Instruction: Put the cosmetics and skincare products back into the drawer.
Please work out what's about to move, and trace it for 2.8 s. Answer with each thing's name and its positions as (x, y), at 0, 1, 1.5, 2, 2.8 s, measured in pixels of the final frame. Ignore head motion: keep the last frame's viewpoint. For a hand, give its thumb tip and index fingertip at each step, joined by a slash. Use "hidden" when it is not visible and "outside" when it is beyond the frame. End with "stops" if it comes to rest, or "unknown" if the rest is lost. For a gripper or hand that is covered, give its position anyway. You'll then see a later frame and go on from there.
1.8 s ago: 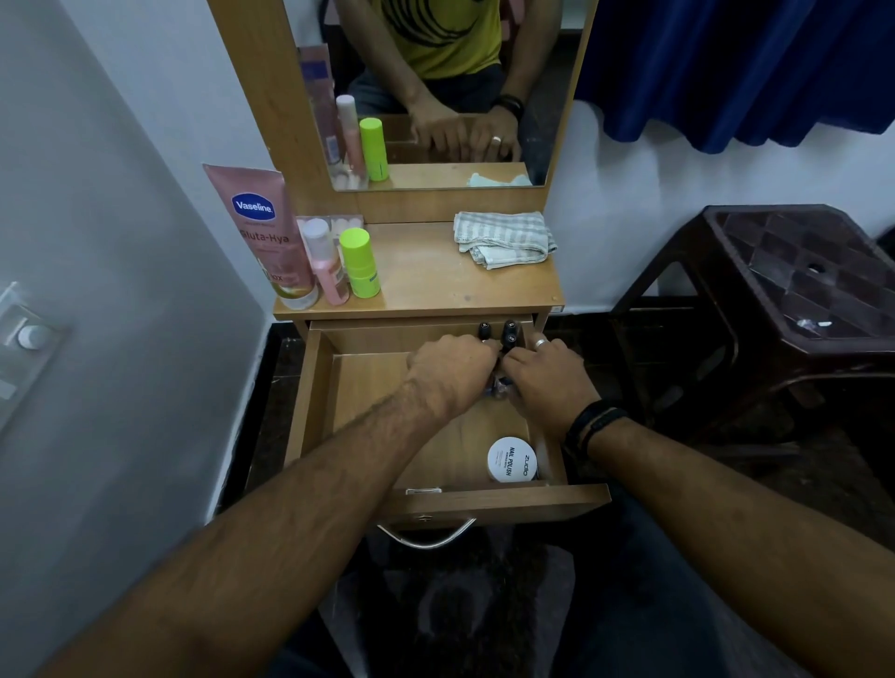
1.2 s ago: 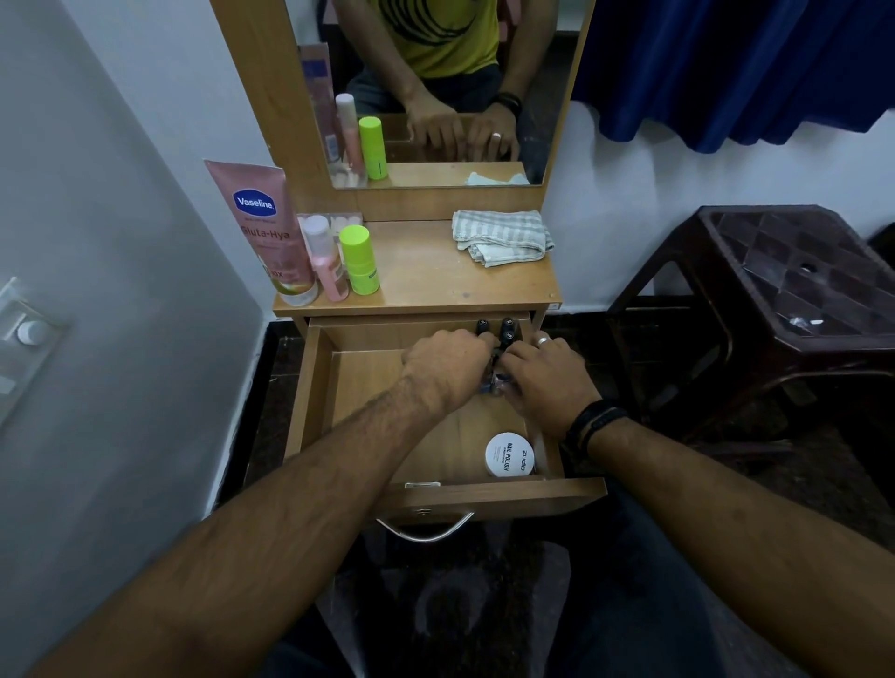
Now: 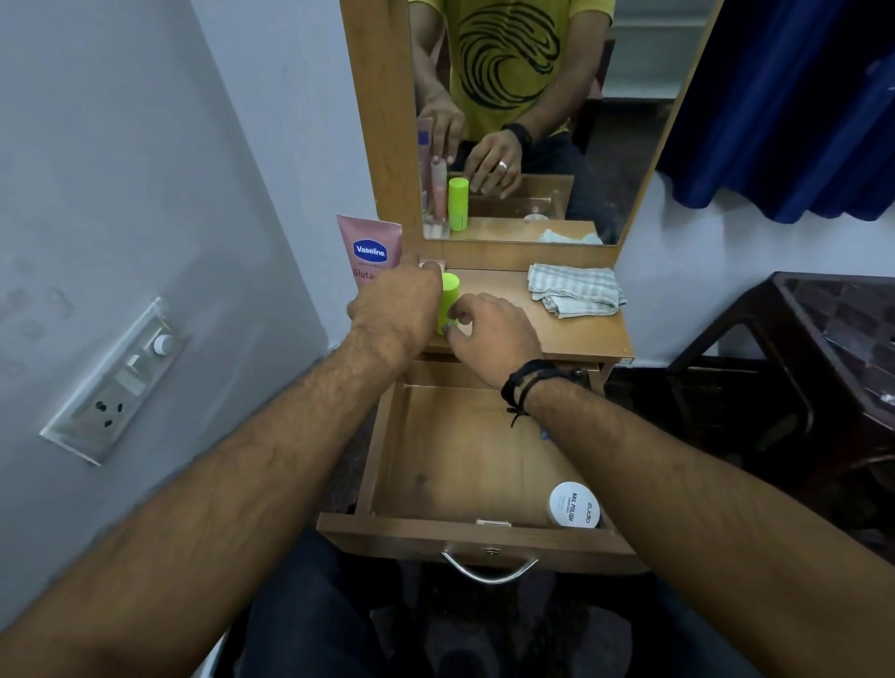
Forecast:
pink bottle with lilac cap: (428, 291) (531, 453) (550, 472) stops
left hand: (417, 332)/(418, 272) (507, 440)/(500, 429) (518, 467)/(517, 456) (519, 462)/(514, 446) (467, 300)/(459, 269)
right hand: (446, 322)/(449, 315) (527, 442)/(539, 451) (540, 463)/(551, 454) (538, 464)/(545, 451) (467, 311)/(471, 288)

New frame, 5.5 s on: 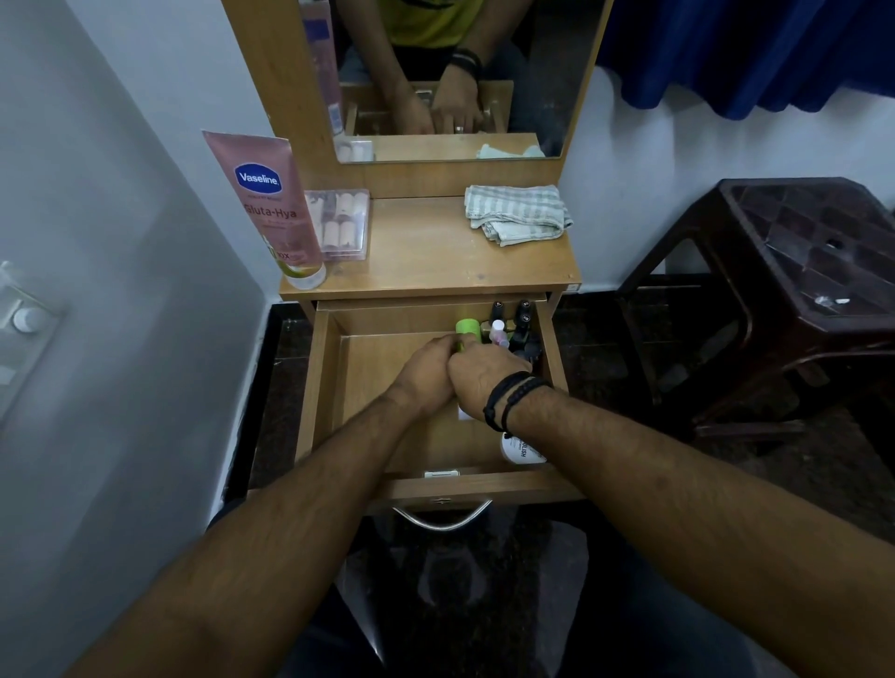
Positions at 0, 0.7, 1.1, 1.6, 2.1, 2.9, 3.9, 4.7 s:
lime green cosmetic stick: (468, 340) (454, 357) (444, 370) stops
pink Vaseline lotion tube: (273, 211) (273, 211) (273, 211) (285, 209) (307, 229) (392, 441) (402, 447) (396, 449)
left hand: (463, 362)/(468, 345) (434, 356)/(443, 329) (344, 259)/(347, 222) (266, 205)/(261, 123) (263, 158)/(265, 144) (369, 442)/(377, 399) (380, 459)/(365, 451) (350, 311)/(342, 280)
right hand: (474, 375)/(475, 357) (446, 361)/(443, 357) (357, 269)/(351, 259) (302, 238)/(322, 201) (300, 276)/(330, 193) (410, 458)/(391, 413) (416, 450)/(417, 431) (358, 302)/(366, 285)

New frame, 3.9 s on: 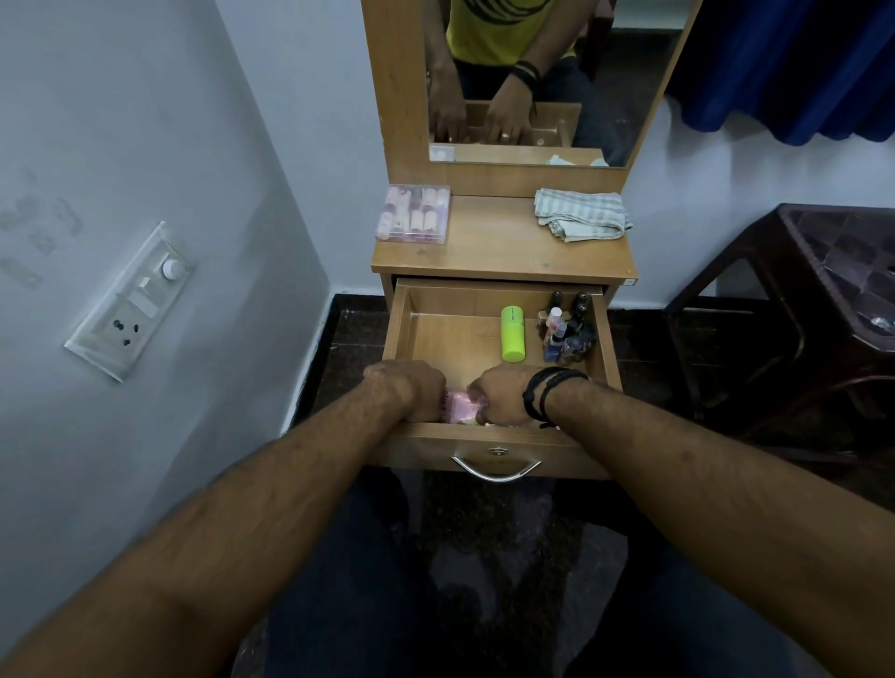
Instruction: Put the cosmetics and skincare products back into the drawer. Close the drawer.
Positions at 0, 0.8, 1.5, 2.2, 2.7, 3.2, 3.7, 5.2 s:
clear box of pink press-on nails: (414, 214) (414, 214) (415, 209) (429, 281) (442, 346) (446, 339) (440, 333) (442, 359)
left hand: (442, 416)/(428, 409) (435, 280)/(428, 255) (418, 249)/(397, 229) (402, 290)/(398, 288) (444, 340)/(427, 356) (425, 366)/(420, 343) (423, 363)/(419, 343) (493, 462)/(483, 440)
right hand: (475, 410)/(475, 396) (443, 272)/(448, 261) (424, 245)/(429, 208) (444, 322)/(453, 285) (476, 359)/(458, 341) (473, 392)/(448, 326) (463, 380)/(446, 338) (511, 454)/(513, 449)

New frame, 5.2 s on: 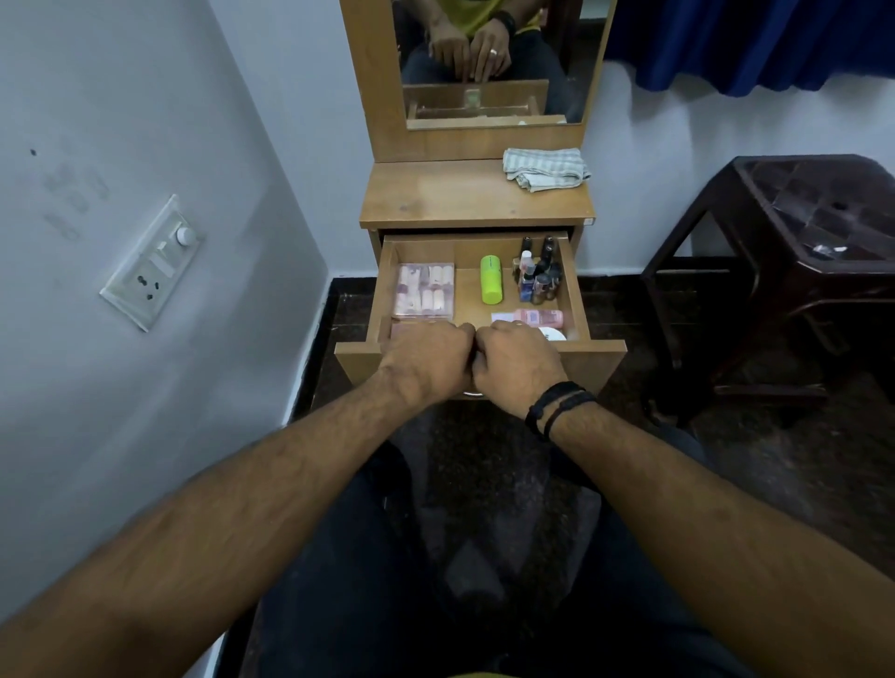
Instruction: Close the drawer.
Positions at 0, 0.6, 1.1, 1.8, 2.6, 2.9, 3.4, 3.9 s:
wooden drawer with metal handle: (477, 366) (477, 367) (478, 359) (478, 323) (479, 304) (479, 297) (477, 270) (474, 265)
left hand: (468, 362)/(460, 349) (458, 444)/(473, 388) (446, 440)/(467, 375) (450, 406)/(467, 333) (459, 378)/(468, 313) (459, 371)/(469, 308) (459, 326)/(468, 278) (481, 297)/(471, 258)
right hand: (482, 354)/(485, 355) (490, 431)/(493, 390) (488, 427)/(494, 380) (489, 380)/(492, 336) (490, 354)/(492, 316) (489, 347)/(492, 309) (485, 310)/(489, 278) (484, 275)/(488, 261)

